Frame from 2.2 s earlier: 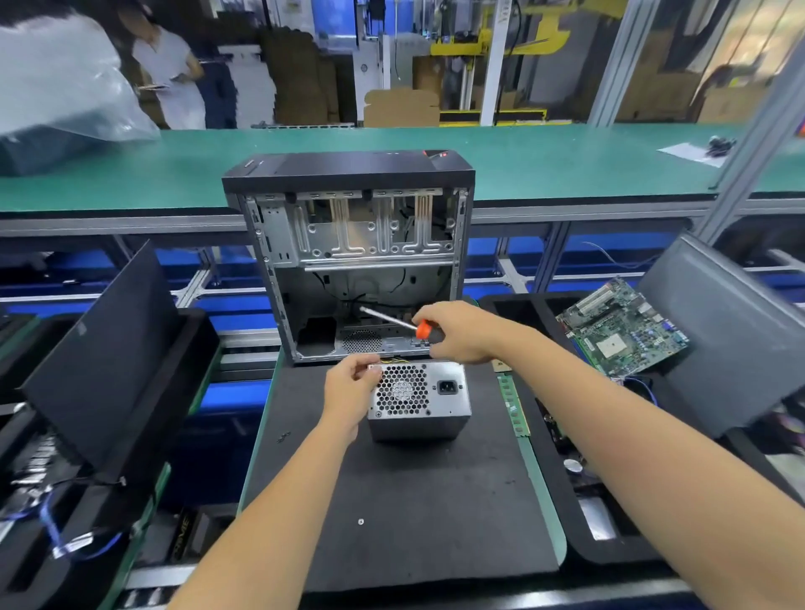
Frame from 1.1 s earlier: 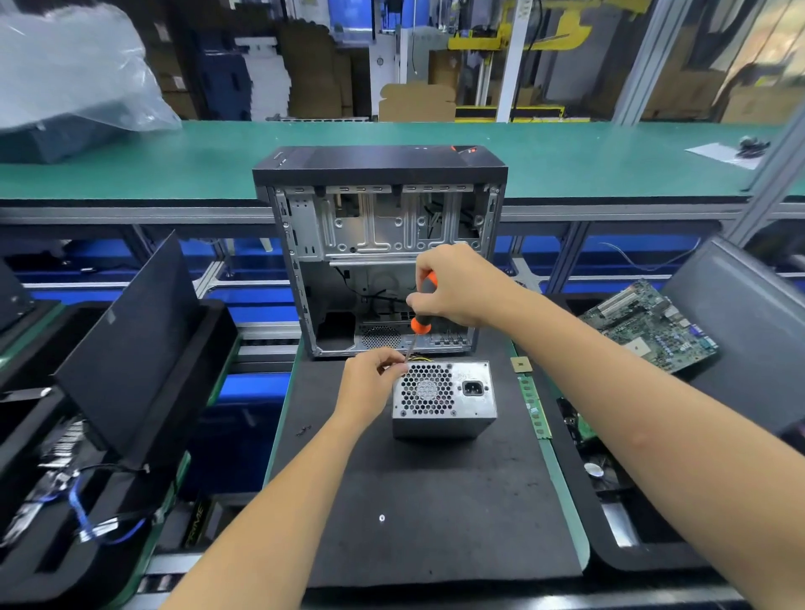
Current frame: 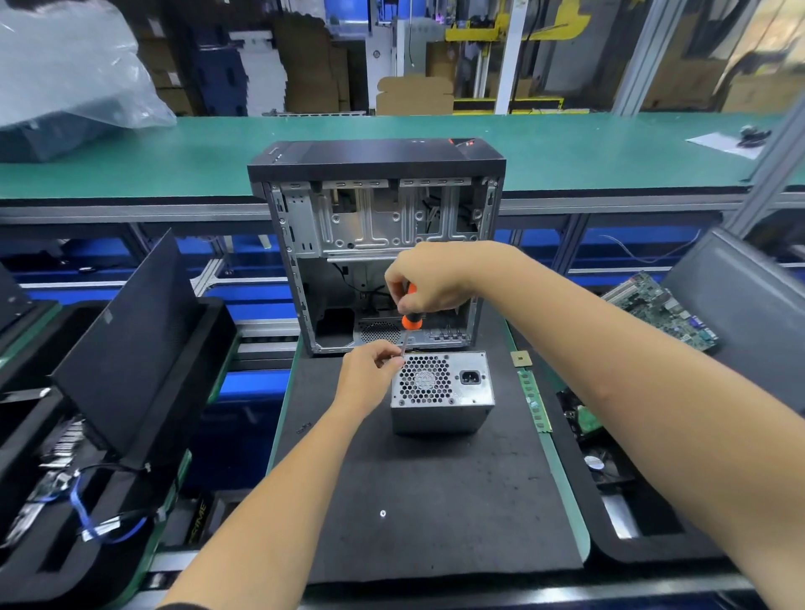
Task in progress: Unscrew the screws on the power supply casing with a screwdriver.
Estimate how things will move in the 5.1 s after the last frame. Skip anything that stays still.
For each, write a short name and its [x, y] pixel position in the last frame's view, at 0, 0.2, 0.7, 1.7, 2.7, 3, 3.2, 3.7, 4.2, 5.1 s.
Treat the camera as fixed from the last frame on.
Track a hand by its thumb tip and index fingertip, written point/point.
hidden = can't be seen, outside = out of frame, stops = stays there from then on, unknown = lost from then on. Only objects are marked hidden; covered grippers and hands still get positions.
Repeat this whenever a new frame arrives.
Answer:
right hand: [400, 304]/[406, 304] [431, 303]/[413, 291] [394, 299]/[387, 286] [405, 293]/[395, 286] [408, 311]/[391, 303] [400, 294]/[400, 286] [396, 298]/[405, 289] [395, 278]/[420, 285] [388, 269]/[418, 276] [405, 294]/[391, 285]

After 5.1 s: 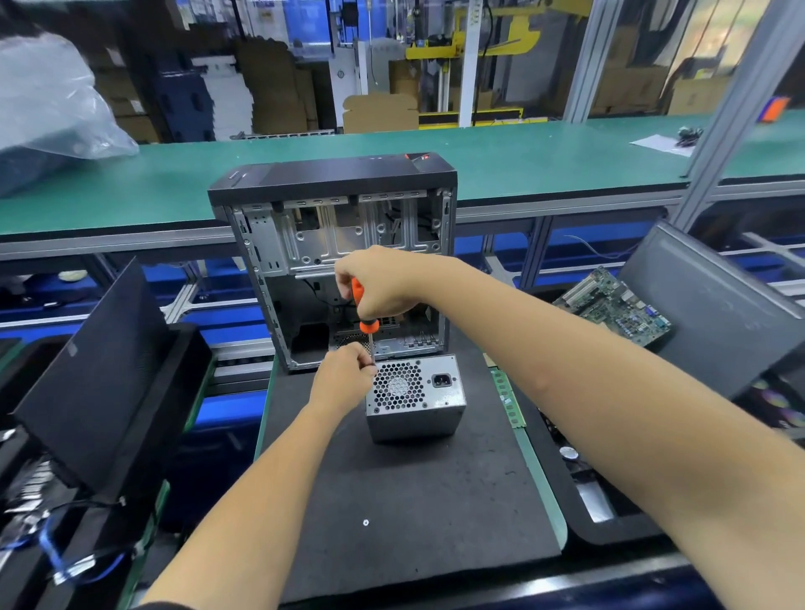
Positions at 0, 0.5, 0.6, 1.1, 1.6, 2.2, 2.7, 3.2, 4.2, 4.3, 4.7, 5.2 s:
orange and black screwdriver: [369, 322] [369, 321] [370, 321] [371, 317] [369, 317] [372, 317] [376, 319] [378, 318] [409, 302] [398, 306] [366, 343] [352, 359]
small dark screw: [375, 365] [374, 364] [374, 363] [375, 363] [375, 361] [374, 361] [376, 361] [378, 363] hidden hidden hidden [268, 450]
left hand: [371, 367]/[368, 370] [372, 366]/[373, 369] [372, 367]/[373, 370] [370, 366]/[369, 371] [372, 364]/[373, 367] [375, 361]/[369, 365] [372, 361]/[365, 367] [373, 360]/[373, 364] [364, 364]/[365, 364] [369, 359]/[367, 365] [302, 397]/[306, 393] [259, 458]/[264, 454]
right hand: [366, 304]/[353, 296] [354, 299]/[352, 290] [356, 299]/[364, 295] [370, 298]/[365, 290] [356, 290]/[351, 281] [364, 294]/[356, 283] [362, 290]/[372, 288] [364, 283]/[373, 282] [422, 296]/[437, 302] [427, 311]/[428, 316] [381, 360]/[384, 348] [368, 372]/[366, 366]

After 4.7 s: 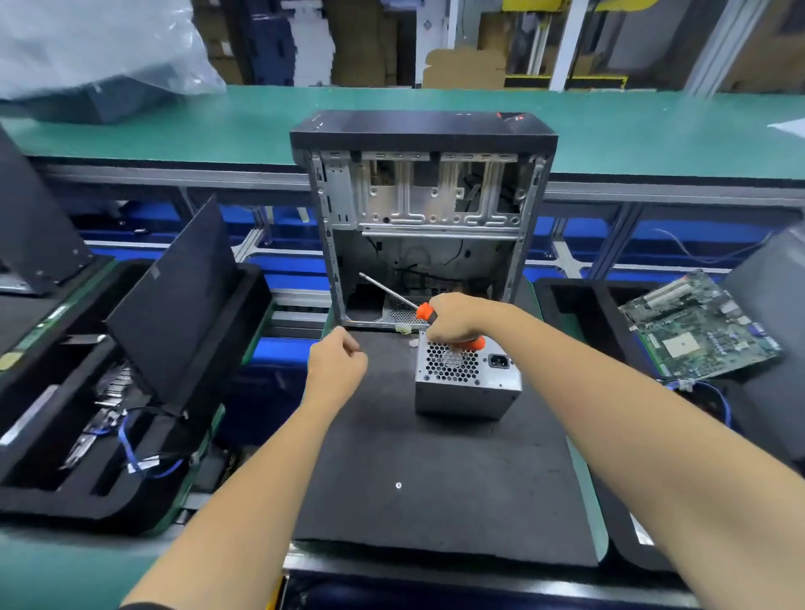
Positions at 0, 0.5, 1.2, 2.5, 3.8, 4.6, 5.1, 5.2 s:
orange and black screwdriver: [425, 312] [407, 325] [406, 323] [496, 294] [490, 286] [491, 289] [487, 293] [484, 291]
left hand: [353, 354]/[357, 351] [305, 404]/[310, 401] [314, 403]/[316, 398] [466, 330]/[470, 331] [473, 330]/[475, 332] [462, 329]/[472, 333] [473, 334]/[476, 337] [472, 333]/[475, 336]
right hand: [437, 332]/[443, 320] [421, 341]/[421, 336] [418, 340]/[418, 331] [493, 283]/[503, 272] [483, 262]/[490, 264] [487, 270]/[490, 267] [473, 269]/[485, 276] [472, 277]/[472, 275]

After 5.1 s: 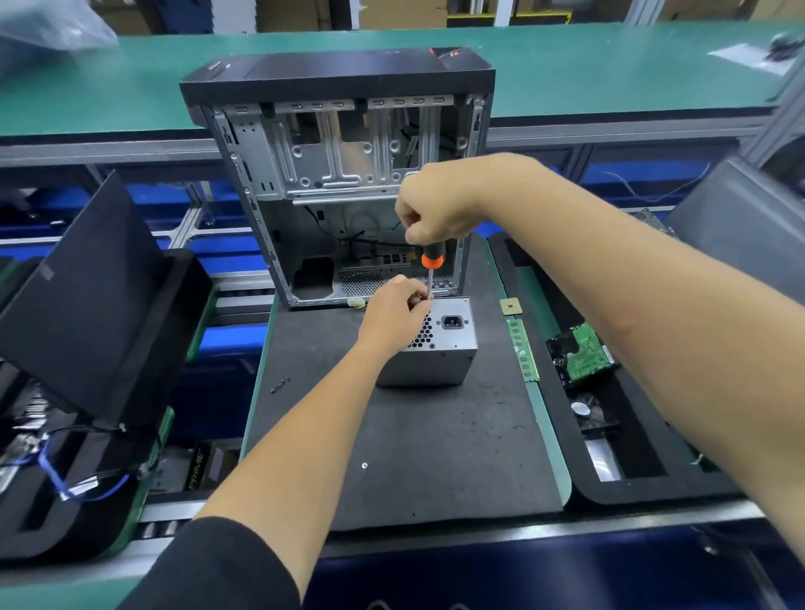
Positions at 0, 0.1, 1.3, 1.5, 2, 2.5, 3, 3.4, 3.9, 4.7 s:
right hand: [414, 232]/[428, 238] [415, 241]/[414, 238] [402, 200]/[440, 220] [418, 228]/[421, 225] [429, 207]/[443, 220] [399, 226]/[422, 222] [417, 236]/[415, 215] [425, 249]/[423, 218] [397, 194]/[436, 218] [413, 222]/[410, 210]

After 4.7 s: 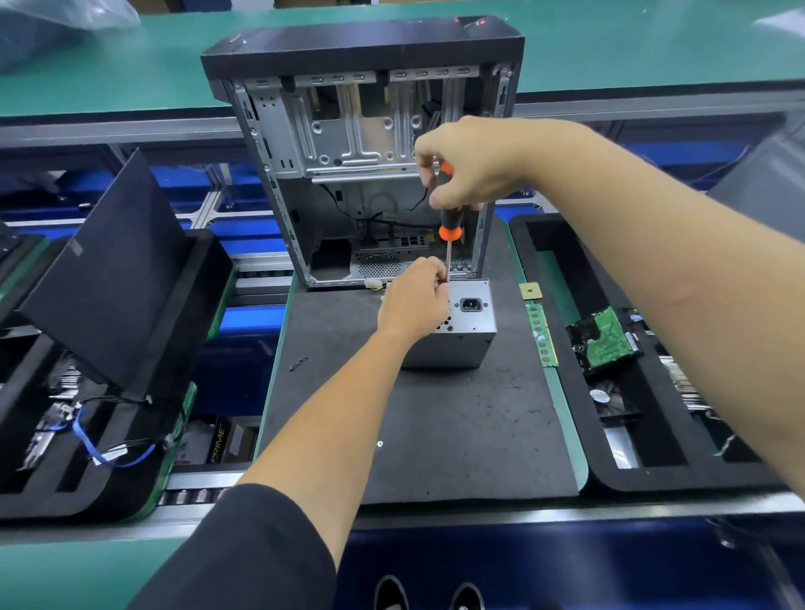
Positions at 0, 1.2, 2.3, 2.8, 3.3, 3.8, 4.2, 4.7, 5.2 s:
right hand: [434, 198]/[432, 186] [436, 184]/[454, 191] [424, 206]/[450, 197] [412, 189]/[448, 191] [435, 195]/[462, 191] [414, 191]/[458, 192] [423, 184]/[470, 194] [433, 168]/[466, 180] [428, 163]/[476, 187]

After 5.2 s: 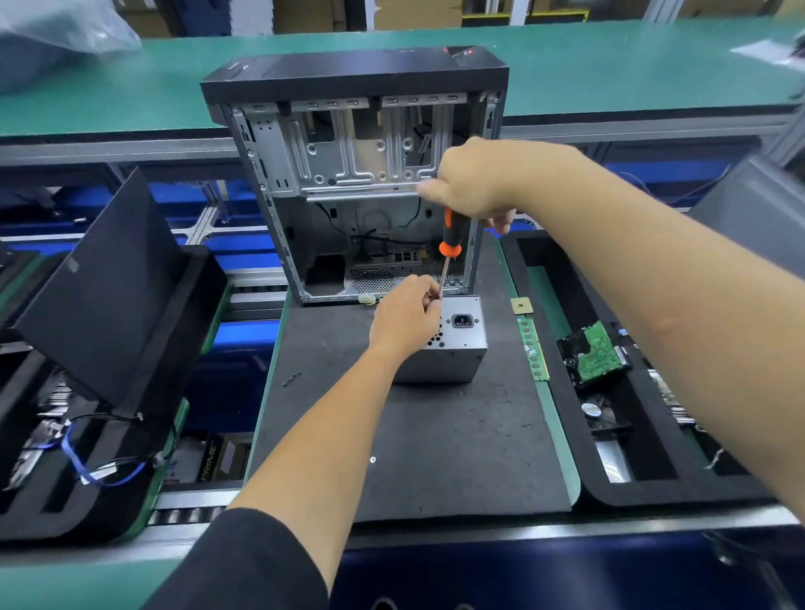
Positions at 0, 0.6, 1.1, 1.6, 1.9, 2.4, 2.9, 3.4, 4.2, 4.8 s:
orange and black screwdriver: [452, 244] [468, 254] [480, 243] [442, 259] [444, 277] [447, 280] [404, 278] [314, 318] [305, 314] [400, 268]
small dark screw: [440, 298] [442, 298] [435, 287] hidden hidden hidden hidden hidden hidden [271, 399]
left hand: [431, 300]/[438, 299] [434, 298]/[439, 300] [431, 292]/[430, 300] [432, 294]/[431, 305] [432, 292]/[426, 306] [425, 295]/[429, 294] [366, 292]/[374, 283] [271, 381]/[278, 379] [275, 360]/[265, 347] [381, 322]/[398, 324]
right hand: [418, 184]/[465, 207] [469, 240]/[484, 237] [485, 235]/[505, 232] [458, 274]/[462, 268] [457, 289]/[465, 277] [454, 293]/[464, 281] [412, 286]/[422, 265] [317, 320]/[329, 305] [305, 318]/[319, 306] [386, 242]/[407, 236]

